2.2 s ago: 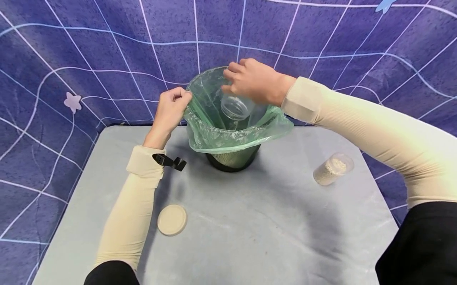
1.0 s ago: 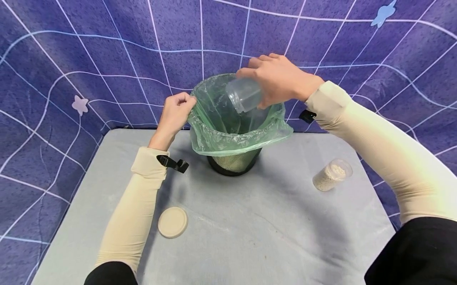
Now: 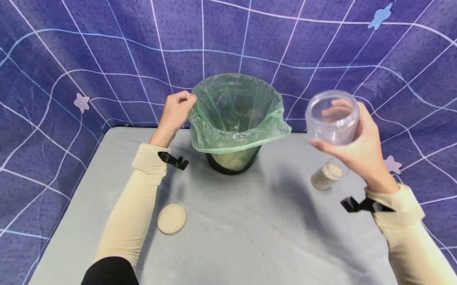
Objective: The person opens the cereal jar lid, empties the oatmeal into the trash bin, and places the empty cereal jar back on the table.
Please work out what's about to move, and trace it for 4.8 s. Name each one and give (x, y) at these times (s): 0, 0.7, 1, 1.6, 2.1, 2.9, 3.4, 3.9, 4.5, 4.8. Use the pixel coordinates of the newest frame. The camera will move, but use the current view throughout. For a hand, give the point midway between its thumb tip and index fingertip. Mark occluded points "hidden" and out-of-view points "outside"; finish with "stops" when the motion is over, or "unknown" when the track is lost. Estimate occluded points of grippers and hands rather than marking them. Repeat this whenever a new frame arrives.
wide empty clear plastic jar: (332, 120) (249, 201) (230, 202) (225, 204) (229, 206) (239, 203) stops
right hand: (317, 123) (239, 201) (221, 203) (214, 206) (216, 207) (275, 200) (329, 182) (316, 174) (312, 175) (309, 179)

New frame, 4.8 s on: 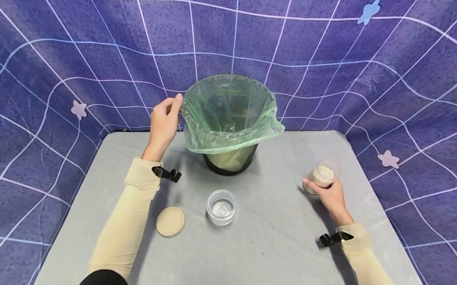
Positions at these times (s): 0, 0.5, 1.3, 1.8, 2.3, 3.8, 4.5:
clear jar of oatmeal: (322, 177) (315, 188) (296, 197) (301, 196) (300, 195) (293, 195) (288, 194)
clear plastic jar lid: (327, 172) (318, 183) (293, 191) (298, 190) (298, 189) (289, 185) (283, 184)
left hand: (177, 102) (191, 145) (287, 185) (294, 190) (295, 191) (287, 184) (281, 185)
right hand: (306, 178) (299, 189) (285, 199) (289, 198) (285, 199) (284, 202) (280, 197)

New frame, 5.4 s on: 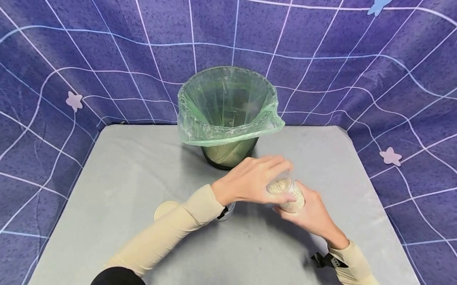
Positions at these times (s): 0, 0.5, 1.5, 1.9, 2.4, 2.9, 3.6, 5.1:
clear jar of oatmeal: (288, 195) (286, 205) (284, 199) (283, 196) (281, 190) (288, 197) (284, 204) (284, 192)
clear plastic jar lid: (281, 184) (282, 195) (281, 190) (280, 187) (277, 179) (283, 190) (281, 196) (278, 181)
left hand: (285, 187) (283, 199) (282, 190) (279, 184) (273, 177) (281, 195) (284, 197) (275, 184)
right hand: (274, 199) (269, 211) (270, 202) (270, 198) (271, 189) (273, 201) (265, 211) (274, 191)

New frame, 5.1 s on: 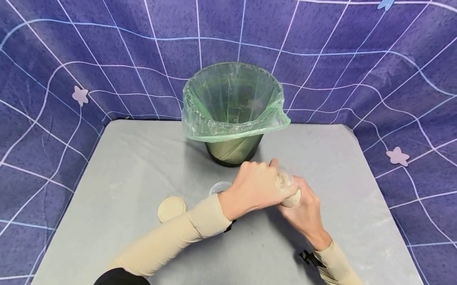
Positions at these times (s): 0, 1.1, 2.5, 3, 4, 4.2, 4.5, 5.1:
left hand: (279, 182) (282, 182) (283, 188) (281, 189) (286, 186) (286, 186) (282, 185) (285, 190)
right hand: (278, 189) (274, 196) (274, 198) (275, 194) (276, 195) stops

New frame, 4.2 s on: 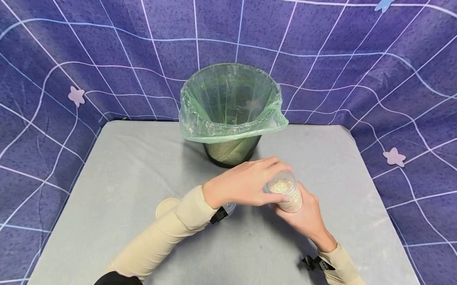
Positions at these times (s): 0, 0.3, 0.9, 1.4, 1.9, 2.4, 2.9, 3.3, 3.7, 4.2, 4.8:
clear jar of oatmeal: (287, 194) (285, 195) (283, 195) (285, 195) (287, 196) (292, 197) (303, 191) (310, 186) (309, 186) stops
clear plastic jar lid: (281, 184) (279, 185) (277, 184) (278, 185) (279, 183) (276, 184) (281, 214) (279, 209) stops
left hand: (284, 187) (280, 186) (283, 191) (281, 188) (281, 182) (278, 181) (282, 209) (275, 210) (274, 209) (275, 210) (281, 224)
right hand: (274, 196) (273, 199) (274, 199) (274, 198) (274, 199) (280, 200) (292, 194) (295, 189) stops

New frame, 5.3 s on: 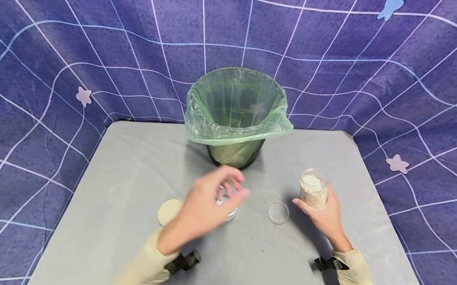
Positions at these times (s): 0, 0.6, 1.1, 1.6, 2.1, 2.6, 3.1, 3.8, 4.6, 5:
clear jar of oatmeal: (313, 189) (312, 188) (313, 186) (315, 174) (328, 128) (307, 84) (279, 72) (268, 74) (264, 75) (262, 77)
left hand: (241, 190) (176, 99) (186, 89) (189, 96) stops
right hand: (299, 192) (300, 192) (301, 188) (303, 177) (312, 134) (295, 94) (272, 81) (261, 81) stops

